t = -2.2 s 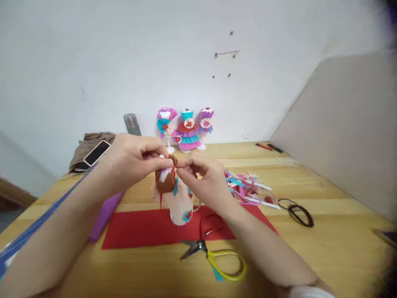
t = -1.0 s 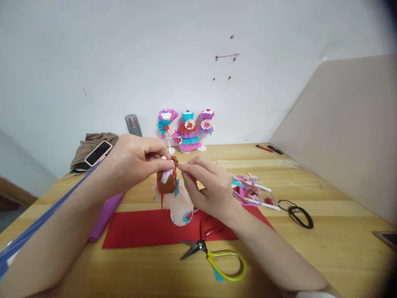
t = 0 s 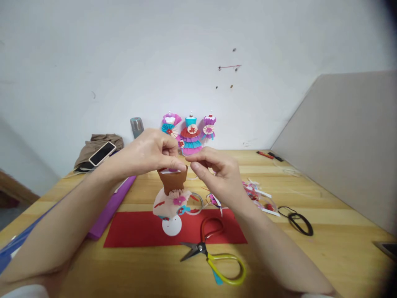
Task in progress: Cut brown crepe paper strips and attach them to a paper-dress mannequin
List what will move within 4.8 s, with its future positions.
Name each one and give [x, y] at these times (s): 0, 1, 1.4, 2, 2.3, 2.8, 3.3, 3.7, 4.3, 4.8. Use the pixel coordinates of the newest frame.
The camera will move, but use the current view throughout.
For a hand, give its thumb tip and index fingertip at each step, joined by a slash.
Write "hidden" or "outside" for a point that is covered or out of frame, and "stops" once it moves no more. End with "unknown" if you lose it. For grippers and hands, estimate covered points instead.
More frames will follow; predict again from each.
mannequin in brown and cream paper dress: [173, 194] [167, 199] [165, 198] [162, 199] [161, 200] [160, 201] [158, 202] [159, 202] [159, 204] [158, 192]
left hand: [182, 165]/[168, 168] [168, 165]/[163, 176] [168, 166]/[164, 177] [165, 167]/[159, 179] [163, 168]/[160, 178] [162, 167]/[160, 178] [164, 168]/[161, 177] [161, 167]/[157, 178] [162, 170]/[158, 181] [160, 158]/[148, 166]
right hand: [191, 162]/[184, 163] [182, 179]/[178, 170] [180, 184]/[177, 180] [178, 189]/[179, 185] [171, 193]/[175, 184] [164, 186]/[171, 185] [163, 182]/[167, 190] [178, 178]/[174, 174] [171, 188]/[173, 187] [173, 162]/[173, 159]

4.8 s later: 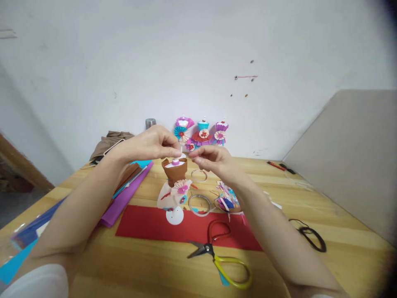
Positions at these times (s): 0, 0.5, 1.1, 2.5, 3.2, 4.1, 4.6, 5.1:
mannequin in brown and cream paper dress: [176, 185] [174, 184] [174, 180] [181, 183] stops
left hand: [181, 154]/[170, 160] [179, 153]/[173, 158] [168, 141]/[169, 146] [182, 165]/[182, 165] stops
right hand: [191, 160]/[190, 158] [179, 154]/[179, 152] [171, 151]/[178, 147] [180, 148]/[186, 144] [179, 148]/[184, 144] stops

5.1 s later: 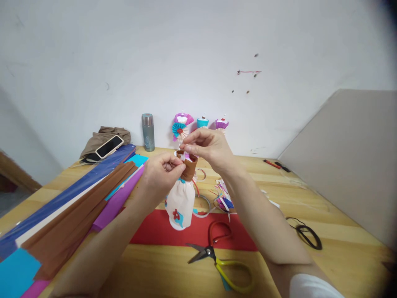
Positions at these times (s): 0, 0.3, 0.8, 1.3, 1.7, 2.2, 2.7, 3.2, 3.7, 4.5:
left hand: [185, 166]/[182, 168] [175, 158]/[172, 157] [186, 150]/[183, 147] [189, 154]/[192, 143] [188, 150]/[187, 149] [193, 152]/[191, 153] [192, 151]/[190, 152] [190, 152]/[190, 154] stops
right hand: [180, 149]/[185, 144] [181, 149]/[185, 144] [181, 149]/[181, 147] [184, 151]/[184, 148] [199, 147]/[199, 146] [196, 160]/[198, 165] [196, 159]/[198, 163] [194, 162]/[196, 167] [195, 163]/[200, 167] [199, 162]/[199, 166]

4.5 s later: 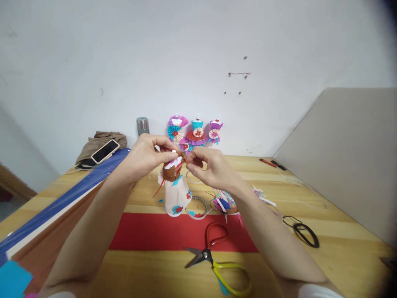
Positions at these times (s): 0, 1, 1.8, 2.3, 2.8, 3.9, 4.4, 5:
right hand: [190, 164]/[191, 168] [187, 165]/[190, 169] [186, 166]/[189, 171] [187, 165]/[189, 173] [194, 166]/[192, 174] [187, 160]/[178, 164] [185, 164]/[182, 167] [185, 161]/[184, 163]

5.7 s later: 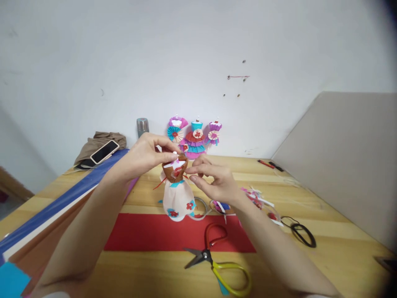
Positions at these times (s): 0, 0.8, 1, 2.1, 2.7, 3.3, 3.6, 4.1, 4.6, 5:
mannequin in brown and cream paper dress: [177, 185] [178, 185] [178, 186] [178, 190] [176, 193] [178, 193] [178, 194] [182, 194] stops
left hand: [179, 157]/[180, 157] [181, 157]/[182, 158] [184, 158]/[185, 158] [183, 159]/[185, 159] [184, 159]/[184, 160] [185, 161]/[182, 162] [189, 161]/[182, 162] [190, 163]/[182, 162] [194, 163]/[185, 164] [194, 163]/[185, 165]
right hand: [191, 174]/[186, 175] [192, 179]/[179, 174] [189, 174]/[180, 172] [180, 170]/[183, 178] [179, 173]/[184, 178] [180, 174]/[184, 180] [183, 170]/[190, 176] [187, 168]/[195, 178] [192, 170]/[195, 174] [196, 172]/[194, 174]

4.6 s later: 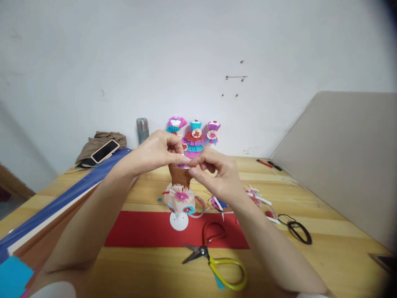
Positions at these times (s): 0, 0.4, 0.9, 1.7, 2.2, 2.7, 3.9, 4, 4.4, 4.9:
mannequin in brown and cream paper dress: [180, 190] [180, 190] [177, 192] [176, 191] [172, 187] [172, 187] [168, 185] stops
left hand: [190, 161]/[182, 162] [190, 161]/[182, 163] [185, 164]/[183, 166] [181, 160]/[183, 164] [177, 159]/[182, 161] [179, 159]/[183, 160] [174, 153]/[181, 156] [173, 153]/[180, 156] [170, 154]/[174, 153] [173, 152]/[175, 151]
right hand: [188, 167]/[191, 171] [192, 169]/[191, 172] [189, 179]/[183, 174] [183, 163]/[184, 168] [186, 166]/[185, 159] [183, 168]/[180, 158] [184, 156]/[182, 155] [184, 158]/[181, 155] [177, 161]/[172, 159] [175, 162]/[179, 163]

